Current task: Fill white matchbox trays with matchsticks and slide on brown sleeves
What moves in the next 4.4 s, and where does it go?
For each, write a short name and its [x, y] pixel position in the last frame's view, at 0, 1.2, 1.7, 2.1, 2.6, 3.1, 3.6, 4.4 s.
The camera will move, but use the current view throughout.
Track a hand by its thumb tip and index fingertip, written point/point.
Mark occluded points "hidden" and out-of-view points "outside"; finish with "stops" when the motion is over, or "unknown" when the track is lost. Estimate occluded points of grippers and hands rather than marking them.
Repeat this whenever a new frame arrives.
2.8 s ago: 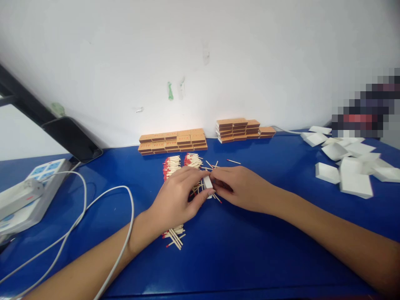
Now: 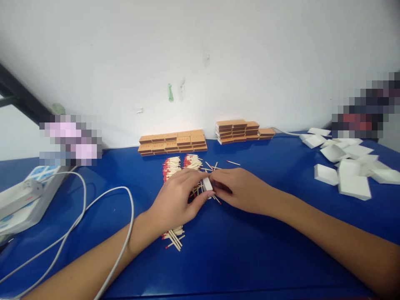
white matchbox tray: [208, 186] [207, 185] [208, 185] [206, 181] [206, 180] [206, 180] [206, 181] [197, 171]
left hand: [213, 194]/[212, 178] [213, 194]/[213, 178] [213, 193]/[212, 177] [211, 190]/[211, 174] [210, 189]/[210, 173] [210, 189]/[209, 173] [211, 189]/[209, 173] [202, 176]/[197, 163]
right hand: [215, 187]/[218, 193] [215, 187]/[219, 192] [215, 187]/[218, 193] [214, 178]/[216, 182] [215, 179]/[216, 182] [214, 182]/[217, 186] [215, 183]/[219, 186] [220, 187]/[223, 190]

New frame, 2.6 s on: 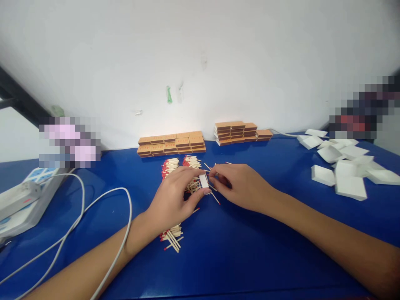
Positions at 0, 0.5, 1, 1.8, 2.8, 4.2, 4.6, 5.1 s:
white matchbox tray: [204, 182] [204, 182] [204, 182] [195, 173] [195, 171] [204, 172] stops
left hand: [208, 190]/[208, 175] [208, 190]/[208, 174] [209, 190]/[207, 174] [201, 177]/[195, 164] [198, 176]/[194, 162] [205, 180]/[199, 164] [204, 178]/[198, 163] [205, 177]/[198, 161]
right hand: [214, 180]/[214, 183] [212, 184]/[215, 188] [213, 184]/[217, 188] [219, 188]/[222, 192] [210, 186]/[212, 183] [214, 168]/[217, 172] [214, 169]/[213, 167] [211, 177]/[213, 167]

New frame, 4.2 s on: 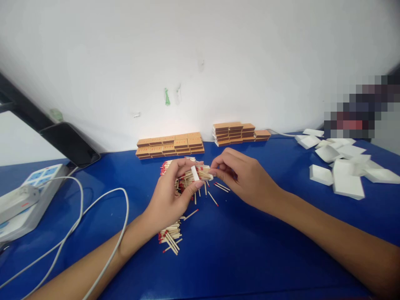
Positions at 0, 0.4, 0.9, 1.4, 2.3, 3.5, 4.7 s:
red-tipped matchstick: hidden hidden hidden hidden hidden [218, 174] [210, 165]
left hand: [203, 181]/[197, 166] [202, 180]/[196, 164] [203, 179]/[196, 163] [196, 176]/[191, 163] [204, 187]/[202, 173] [198, 179]/[194, 167] [201, 182]/[197, 169]
right hand: [212, 170]/[215, 173] [212, 170]/[211, 168] [208, 179]/[211, 168] [217, 185]/[226, 181] [211, 174]/[212, 177] [228, 174]/[230, 177] [217, 165]/[220, 169]

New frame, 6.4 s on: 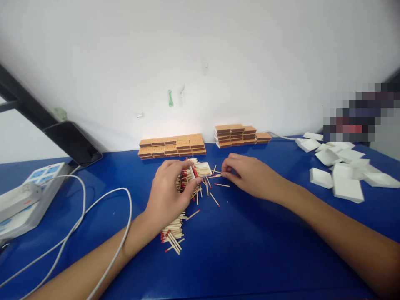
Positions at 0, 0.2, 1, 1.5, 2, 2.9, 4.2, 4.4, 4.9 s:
white matchbox tray: [201, 170] [200, 170] [206, 177] [201, 170] [201, 170] [202, 171] [203, 171] stops
red-tipped matchstick: [217, 172] [217, 172] [208, 175] hidden hidden hidden hidden hidden hidden
red-tipped matchstick: hidden hidden hidden hidden hidden hidden [220, 177] [220, 177] [227, 171]
left hand: [200, 178]/[196, 166] [199, 178]/[195, 165] [205, 185]/[203, 172] [201, 178]/[195, 166] [200, 179]/[195, 167] [200, 179]/[195, 167] [202, 179]/[197, 168] stops
right hand: [226, 173]/[226, 175] [225, 173]/[225, 171] [215, 174]/[216, 177] [223, 163]/[222, 163] [218, 173]/[216, 170] [221, 174]/[225, 177] [226, 159]/[229, 162] [221, 171]/[228, 171] [232, 168]/[235, 167]

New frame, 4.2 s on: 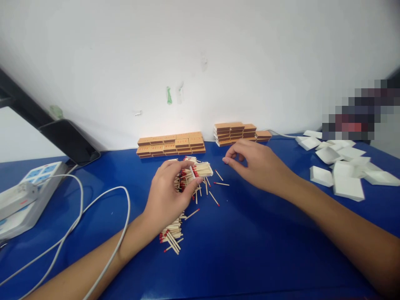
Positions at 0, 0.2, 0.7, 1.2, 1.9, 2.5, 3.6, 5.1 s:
white matchbox tray: [202, 170] [202, 170] [203, 172] [203, 173] [208, 178] [205, 174] [210, 181] [203, 171]
red-tipped matchstick: [219, 175] [219, 175] [226, 169] [224, 168] [209, 174] hidden hidden hidden
left hand: [201, 178]/[195, 166] [201, 178]/[196, 166] [202, 180]/[198, 167] [203, 181]/[198, 168] [206, 185]/[203, 173] [204, 182]/[199, 169] [209, 190]/[207, 174] [202, 179]/[197, 166]
right hand: [225, 157]/[228, 161] [221, 170]/[228, 170] [231, 166]/[235, 166] [230, 165]/[233, 170] [214, 172]/[215, 175] [215, 174]/[216, 176] [216, 175]/[217, 178] [234, 134]/[237, 128]

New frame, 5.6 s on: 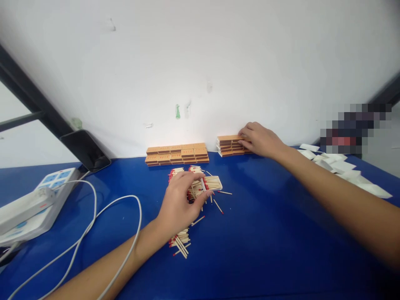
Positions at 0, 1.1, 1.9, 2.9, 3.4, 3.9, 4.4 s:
brown matchbox sleeve: [241, 137] [238, 175] [232, 190] [227, 173] [219, 197] [173, 151] [173, 149]
left hand: [212, 191]/[207, 178] [205, 185]/[202, 174] [207, 187]/[203, 176] [208, 186]/[203, 174] [227, 218]/[217, 187] [174, 158]/[169, 151] [172, 156]/[169, 149]
right hand: [240, 140]/[238, 138] [238, 182]/[236, 175] [233, 200]/[219, 176] [230, 182]/[229, 165] [224, 207]/[215, 185] [235, 170]/[228, 163] [241, 163]/[235, 164]

